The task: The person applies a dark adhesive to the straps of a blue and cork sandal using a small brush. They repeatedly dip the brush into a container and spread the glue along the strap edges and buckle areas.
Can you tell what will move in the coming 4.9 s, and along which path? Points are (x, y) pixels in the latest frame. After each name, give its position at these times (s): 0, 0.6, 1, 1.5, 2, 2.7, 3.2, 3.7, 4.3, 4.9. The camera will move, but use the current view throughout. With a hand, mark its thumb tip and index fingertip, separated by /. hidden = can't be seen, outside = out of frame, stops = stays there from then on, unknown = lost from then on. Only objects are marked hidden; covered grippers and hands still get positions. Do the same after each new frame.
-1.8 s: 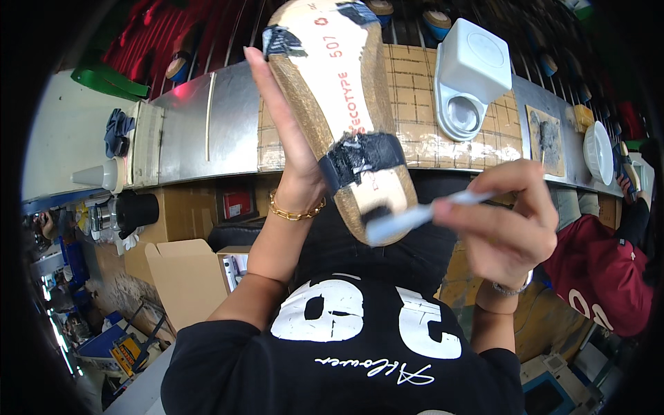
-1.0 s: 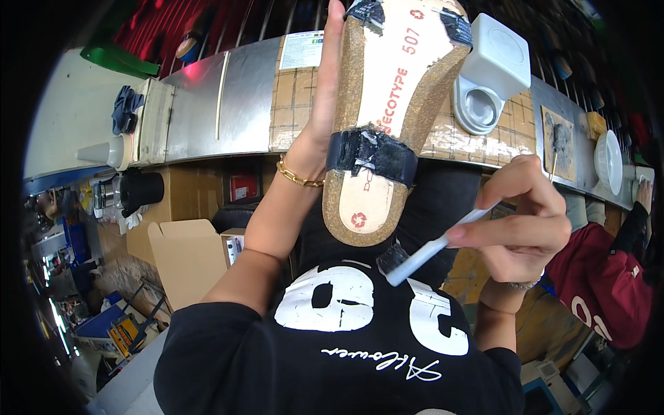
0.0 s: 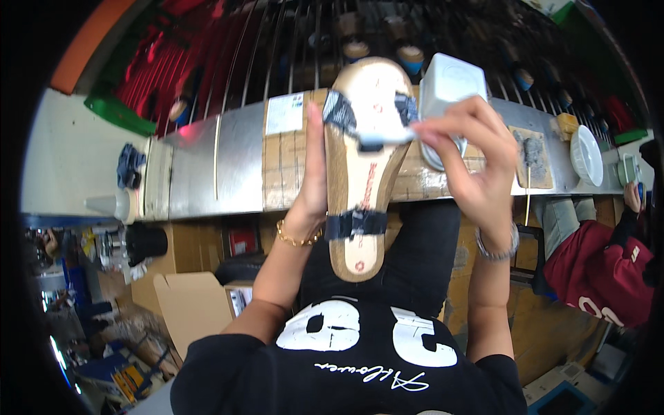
small white-handled glue brush: (392, 137) (501, 155) (486, 165) (472, 172) (466, 150) (470, 162) (489, 151) (482, 138) (492, 173) (484, 173)
cork sandal on blue last: (365, 166) (249, 61) (243, 68) stops
cork sandal on blue last: (355, 44) (355, 44) (355, 44) (335, 41) (317, 110) (297, 161) (406, 199) (433, 199) (441, 203) (431, 190)
left hand: (294, 103)/(373, 99) (237, 61)/(272, 59) (252, 42)/(272, 53) (342, 35)/(329, 25) (301, 94)/(323, 87) (360, 140)/(283, 87) (412, 186)/(377, 134) (412, 176)/(408, 139) (412, 195)/(414, 151) (410, 180)/(380, 119)
right hand: (429, 137)/(421, 126) (503, 168)/(499, 157) (490, 179)/(486, 168) (474, 185)/(474, 168) (484, 163)/(484, 151) (480, 162)/(478, 161) (506, 163)/(515, 148) (503, 156)/(513, 136) (513, 179)/(520, 158) (510, 180)/(511, 158)

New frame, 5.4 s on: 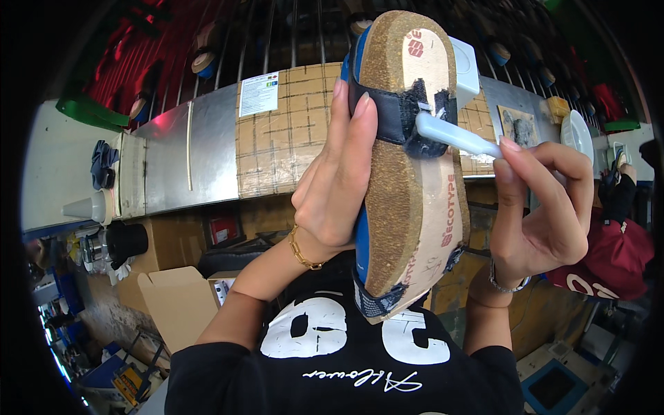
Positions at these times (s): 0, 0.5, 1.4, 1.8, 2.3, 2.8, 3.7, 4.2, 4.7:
small white-handled glue brush: (459, 138) (459, 175) (432, 262) (454, 93) (415, 196) (431, 222) (400, 259) (401, 286) (435, 247)
cork sandal on blue last: (409, 166) (404, 170) (399, 174) (396, 166) (373, 146) (384, 160) (366, 141) (366, 164) (360, 171)
left hand: (381, 147)/(349, 87) (378, 151)/(358, 89) (392, 139)/(353, 71) (394, 137)/(338, 68) (369, 115)/(298, 54) (375, 117)/(313, 48) (359, 120)/(296, 54) (358, 130)/(336, 69) (367, 125)/(349, 72)
right hand: (492, 160)/(507, 141) (487, 180)/(495, 154) (459, 254)/(464, 240) (489, 117)/(490, 94) (448, 204)/(451, 184) (449, 217)/(456, 201) (430, 263)/(429, 248) (434, 273)/(421, 271) (446, 237)/(455, 222)

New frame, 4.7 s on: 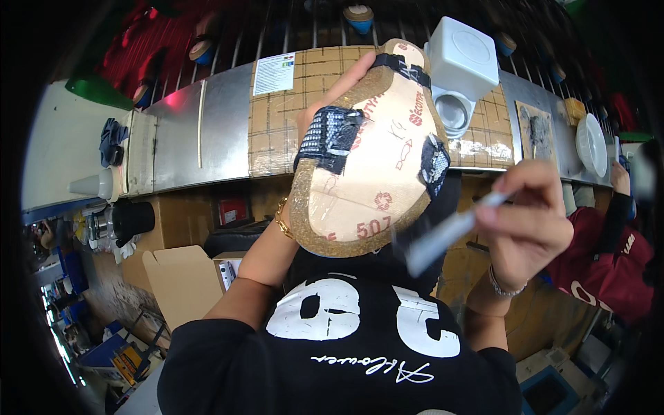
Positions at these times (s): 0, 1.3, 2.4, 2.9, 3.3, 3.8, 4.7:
small white-handled glue brush: (448, 232) (484, 121) (487, 151) (472, 111) (467, 121) (482, 114) (450, 187)
cork sandal on blue last: (376, 154) (351, 144) (442, 158) (424, 151) (423, 150) (427, 146) (413, 158)
left hand: (385, 108)/(369, 55) (286, 89)/(362, 91) (368, 111)/(451, 142) (335, 69)/(439, 85) (347, 63)/(452, 84) (360, 70)/(443, 89) (288, 56)/(437, 63)
right hand: (459, 224)/(470, 208) (498, 130)/(495, 126) (510, 161)/(529, 142) (502, 128)/(505, 107) (491, 151)/(508, 133) (520, 156)/(534, 140) (478, 181)/(482, 165)

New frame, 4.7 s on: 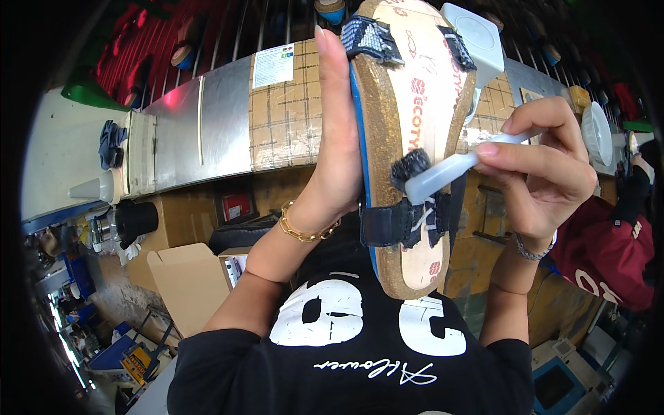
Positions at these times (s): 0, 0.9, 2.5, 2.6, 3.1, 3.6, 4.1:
small white-handled glue brush: (451, 169) (441, 72) (420, 237) (418, 222) (420, 220) (551, 97) (469, 88)
cork sandal on blue last: (410, 140) (393, 134) (374, 124) (374, 125) (375, 134) (319, 101) (417, 137)
left hand: (275, 43)/(431, 42) (260, 44)/(398, 24) (272, 19)/(385, 9) (272, 17)/(385, 8) (226, 44)/(339, 4) (343, 58)/(292, 11) (394, 128)/(342, 64)
right hand: (481, 163)/(483, 145) (477, 97)/(472, 80) (443, 235)/(438, 223) (442, 231)/(436, 217) (443, 220)/(437, 203) (552, 117)/(548, 102) (501, 100)/(511, 82)

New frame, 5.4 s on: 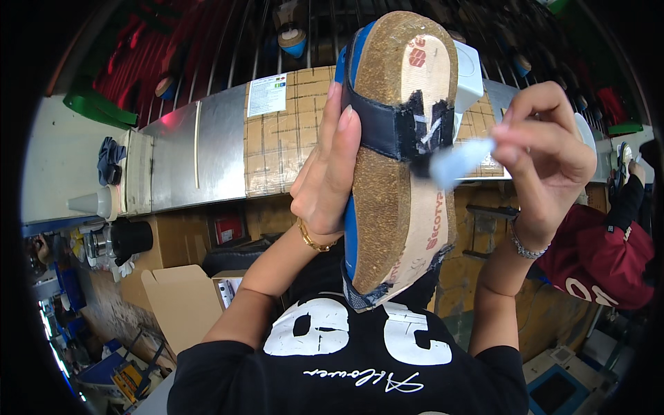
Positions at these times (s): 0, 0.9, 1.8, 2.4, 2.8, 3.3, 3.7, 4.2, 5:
small white-handled glue brush: (465, 159) (462, 185) (513, 157) (482, 154) (460, 136) (477, 143) (468, 130) (452, 129) (474, 150)
cork sandal on blue last: (399, 161) (408, 165) (212, 49) (208, 53) (200, 65) stops
cork sandal on bright blue last: (454, 29) (454, 29) (454, 29) (454, 29) (454, 29) outside (335, 43) (283, 112) (413, 173)
left hand: (400, 158)/(365, 86) (411, 165)/(383, 88) (192, 51)/(216, 45) (188, 71)/(204, 72) (465, 30)/(441, 20) outside (289, 20)/(334, 40) (222, 156)/(211, 65) (414, 166)/(377, 109)
right hand: (487, 150)/(490, 122) (490, 173)/(493, 145) (518, 167)/(516, 161) (489, 160)/(485, 153) (461, 152)/(460, 136) (479, 159)/(477, 145) (480, 145)/(479, 131) (470, 140)/(471, 133) (496, 161)/(510, 144)

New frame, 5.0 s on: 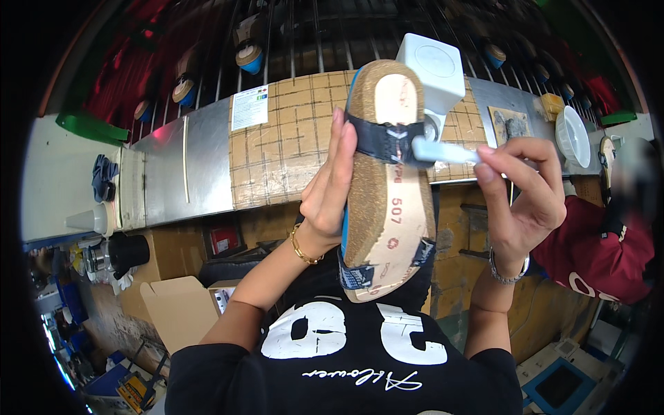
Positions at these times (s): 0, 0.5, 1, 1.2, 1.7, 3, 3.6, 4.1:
small white-handled glue brush: (448, 154) (464, 126) (474, 160) (477, 166) (469, 197) (468, 194) (447, 148) (470, 141)
cork sandal on bright blue last: (388, 182) (409, 188) (414, 196) (415, 198) (407, 190) (407, 191) (394, 181) (409, 192)
left hand: (390, 173)/(345, 120) (374, 176)/(362, 134) (377, 196)/(349, 115) (372, 203)/(348, 117) (365, 177)/(348, 106) (366, 176)/(346, 111) (372, 165)/(323, 85) (376, 165)/(361, 129)
right hand: (474, 163)/(486, 145) (498, 146)/(509, 123) (502, 167)/(512, 142) (503, 174)/(512, 146) (500, 183)/(504, 156) (504, 187)/(502, 160) (482, 163)/(492, 138) (502, 147)/(511, 123)

